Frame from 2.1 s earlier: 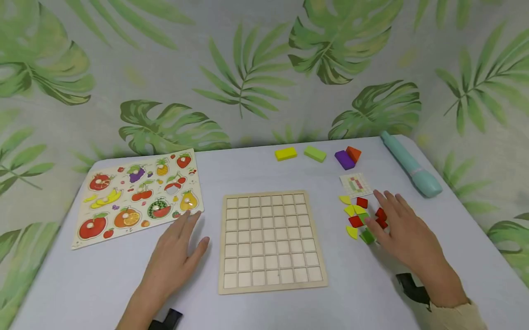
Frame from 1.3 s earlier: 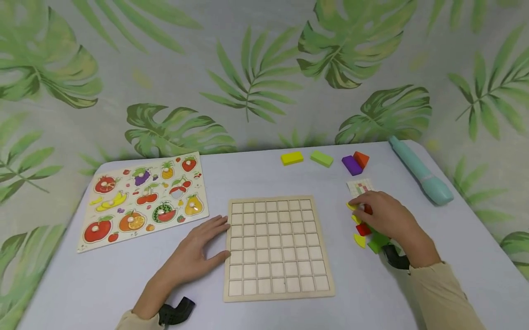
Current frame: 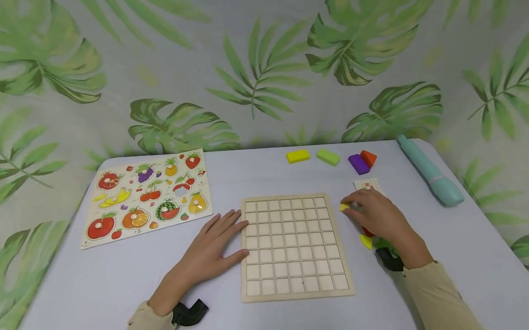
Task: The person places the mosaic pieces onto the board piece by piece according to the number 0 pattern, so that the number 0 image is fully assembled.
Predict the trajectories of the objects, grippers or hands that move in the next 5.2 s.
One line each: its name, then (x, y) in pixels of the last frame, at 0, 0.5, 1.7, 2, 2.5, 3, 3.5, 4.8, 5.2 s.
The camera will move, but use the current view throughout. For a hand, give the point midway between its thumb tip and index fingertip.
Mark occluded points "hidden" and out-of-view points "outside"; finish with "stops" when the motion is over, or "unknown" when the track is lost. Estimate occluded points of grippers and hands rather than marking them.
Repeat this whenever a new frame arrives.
yellow quarter-circle mosaic piece: (344, 207) (326, 201) (275, 215) stops
right hand: (346, 208) (328, 203) (276, 216) (277, 217) (282, 217) (302, 215) (332, 207) (378, 211) (378, 209)

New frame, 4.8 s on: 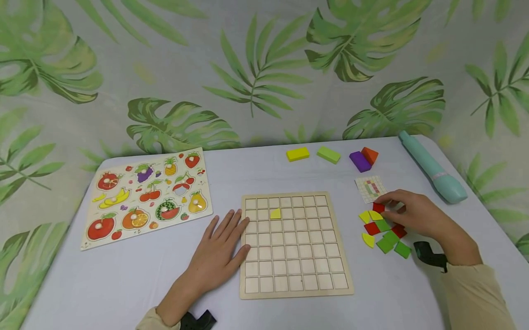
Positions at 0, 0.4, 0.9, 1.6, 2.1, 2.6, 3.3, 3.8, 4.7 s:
red square mosaic piece: (379, 207) (379, 206) (353, 198) (309, 201) (290, 210) stops
right hand: (380, 209) (379, 207) (355, 199) (311, 202) (291, 210) (289, 212) (327, 207) (356, 209) (374, 214)

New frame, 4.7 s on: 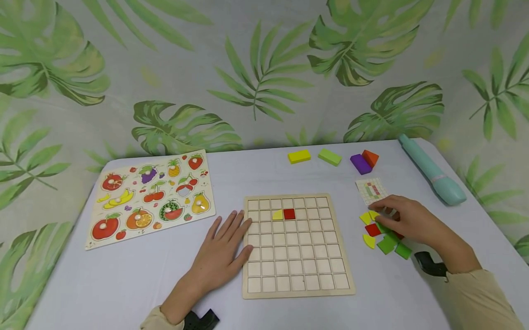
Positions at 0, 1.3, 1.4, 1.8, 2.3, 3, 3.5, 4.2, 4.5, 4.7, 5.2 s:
yellow quarter-circle mosaic piece: (374, 214) (344, 205) (338, 205) (317, 206) (302, 211) stops
right hand: (374, 215) (346, 206) (340, 206) (318, 208) (302, 212) (302, 213) (329, 206) (371, 207) (391, 213) (398, 219) (403, 224)

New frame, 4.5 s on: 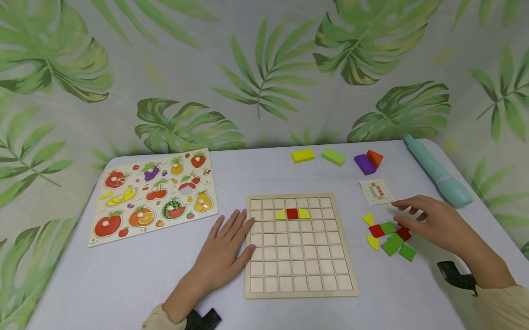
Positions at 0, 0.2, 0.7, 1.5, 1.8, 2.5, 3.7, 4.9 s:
red square mosaic piece: (405, 222) (404, 222) (408, 222) (389, 214) (371, 208) (331, 207) (306, 225) (306, 225)
right hand: (395, 214) (402, 220) (407, 225) (389, 215) (372, 210) (334, 210) (308, 226) (352, 222)

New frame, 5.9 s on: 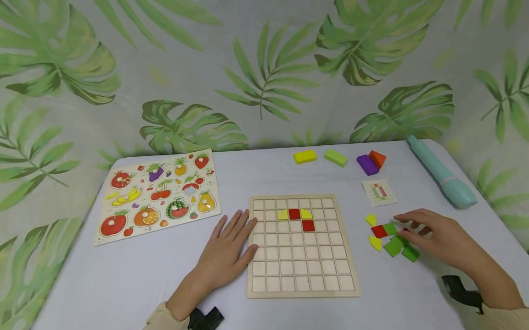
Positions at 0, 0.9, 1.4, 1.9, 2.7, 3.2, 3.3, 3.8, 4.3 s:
red square mosaic piece: hidden (407, 233) (407, 229) (400, 221) (354, 210) (324, 224) (321, 226) (312, 237) (310, 238)
right hand: (399, 228) (405, 233) (410, 232) (400, 225) (355, 213) (328, 226) (324, 229) (314, 240) (313, 242)

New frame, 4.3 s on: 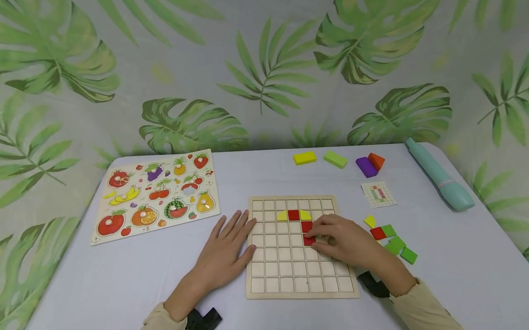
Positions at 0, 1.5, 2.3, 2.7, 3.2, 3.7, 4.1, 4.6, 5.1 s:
red square mosaic piece: (378, 233) (378, 233) (379, 233) (378, 234) (372, 226) (350, 230) (323, 245) (313, 253) (312, 254)
right hand: (312, 243) (377, 229) (379, 234) (379, 236) (373, 230) (352, 232) (324, 247) (313, 254) (314, 256)

